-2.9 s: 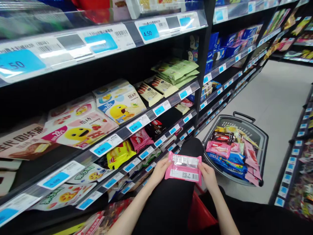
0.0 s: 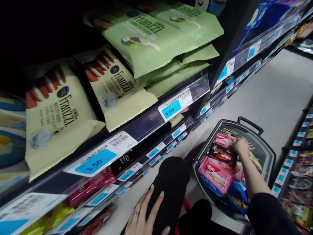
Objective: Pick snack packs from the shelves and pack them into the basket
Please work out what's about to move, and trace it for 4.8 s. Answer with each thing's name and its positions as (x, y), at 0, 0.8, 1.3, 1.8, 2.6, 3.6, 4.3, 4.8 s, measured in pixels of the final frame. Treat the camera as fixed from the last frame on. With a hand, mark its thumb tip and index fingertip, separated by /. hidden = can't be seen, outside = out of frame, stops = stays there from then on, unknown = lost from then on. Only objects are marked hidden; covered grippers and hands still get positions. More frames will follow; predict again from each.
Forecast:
pink Nabati wafer pack: (91, 185) (91, 185) (91, 185) (91, 185) (93, 185) outside outside outside
right hand: (232, 137)/(239, 139) (234, 156)/(236, 139) unknown

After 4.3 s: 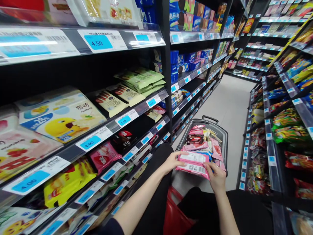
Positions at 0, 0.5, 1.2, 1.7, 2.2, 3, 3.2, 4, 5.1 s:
pink Nabati wafer pack: (194, 164) (193, 164) (195, 168) (197, 166) (197, 165) (198, 164) (199, 164) (198, 165) (198, 170)
left hand: (187, 165)/(188, 155) (188, 158)/(187, 157) (185, 162)/(187, 157) (187, 163)/(186, 156) (183, 161)/(184, 154) (187, 162)/(187, 156) (186, 161)/(187, 158) (187, 165)/(186, 155) (185, 163)/(184, 163)
right hand: (205, 164)/(203, 165) (203, 163)/(204, 168) (209, 165)/(210, 172) (211, 165)/(212, 171) (213, 165)/(214, 170) (211, 164)/(212, 169) (212, 164)/(213, 169) (211, 165)/(212, 168) (211, 172)/(213, 175)

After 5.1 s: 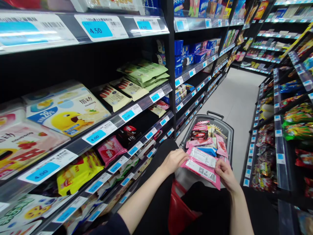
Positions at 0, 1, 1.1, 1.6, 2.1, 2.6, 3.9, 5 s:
pink Nabati wafer pack: (202, 166) (161, 189) (161, 189) (161, 189) (161, 189) (162, 186) (165, 181) (168, 173)
left hand: (189, 158)/(188, 158) (145, 199)/(144, 198) (145, 199)/(147, 196) (151, 198)/(152, 194) (144, 192)/(144, 193) (145, 190)/(145, 190) (148, 173)/(148, 179) (144, 171)/(148, 176)
right hand: (215, 168)/(217, 170) (169, 177)/(174, 181) (170, 177)/(174, 182) (167, 185)/(168, 186) (166, 182)/(167, 185) (168, 179)/(170, 184) (175, 177)/(180, 174) (180, 167)/(178, 163)

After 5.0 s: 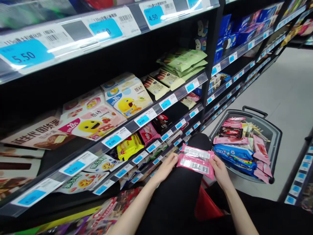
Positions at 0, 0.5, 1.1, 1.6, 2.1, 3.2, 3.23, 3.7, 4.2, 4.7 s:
pink Nabati wafer pack: (196, 161) (196, 160) (205, 158) (201, 157) (207, 159) (152, 130) (151, 131) (148, 133) stops
yellow Nabati wafer pack: (130, 148) (130, 148) (130, 148) (130, 148) (130, 148) (130, 148) (130, 148) (131, 146) (184, 158) (224, 155)
left hand: (176, 154)/(178, 159) (185, 151)/(187, 156) (185, 153)/(186, 151) (184, 150)/(186, 155) (188, 151)/(189, 156) (157, 137)/(154, 131) (157, 137)/(153, 130) (135, 147)/(127, 143) (175, 156)/(182, 148) (216, 153)/(211, 137)
right hand: (210, 159)/(206, 154) (208, 158)/(203, 158) (222, 161)/(217, 163) (215, 159)/(216, 153) (221, 157)/(220, 161) unknown

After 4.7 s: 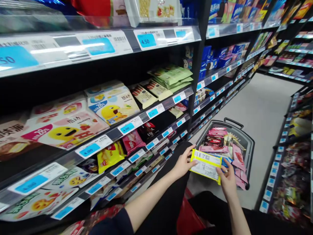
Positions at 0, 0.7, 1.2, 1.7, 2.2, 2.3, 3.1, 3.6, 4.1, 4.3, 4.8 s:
yellow Nabati wafer pack: (206, 165) (207, 168) (207, 167) (206, 193) (197, 158) (197, 158) (175, 177) (178, 176) (176, 174) (175, 185) (173, 185)
left hand: (199, 162)/(196, 147) (198, 165)/(198, 162) (198, 164)/(195, 160) (202, 180)/(206, 180) (199, 161)/(191, 151) (196, 158)/(190, 150) (164, 178)/(166, 164) (187, 181)/(191, 167) (186, 183)/(189, 168) (183, 193)/(186, 176) (184, 189)/(189, 178)
right hand: (217, 167)/(222, 158) (216, 170)/(220, 172) (218, 168)/(219, 170) (217, 180)/(217, 180) (206, 171)/(207, 162) (206, 169)/(207, 161) (191, 183)/(192, 166) (193, 179)/(192, 173) (190, 178)/(189, 182) (191, 185)/(185, 188) (192, 183)/(186, 190)

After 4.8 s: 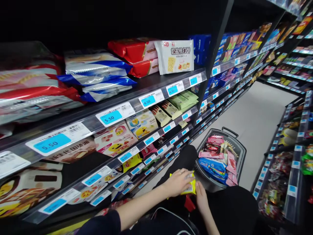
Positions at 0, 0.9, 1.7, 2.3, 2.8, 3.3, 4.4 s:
yellow Nabati wafer pack: (184, 183) (173, 180) (178, 185) (177, 185) (176, 185) (177, 184) (181, 177)
left hand: (191, 186)/(195, 178) (187, 184)/(186, 184) (173, 185)/(175, 183) (165, 184)/(169, 181) (162, 184)/(164, 180) (165, 182)/(168, 178) (171, 175)/(173, 173)
right hand: (197, 182)/(191, 187) (187, 186)/(189, 186) (188, 183)/(187, 187) (187, 182)/(188, 187) (186, 182)/(187, 188) (187, 182)/(187, 186) (190, 179)/(191, 185)

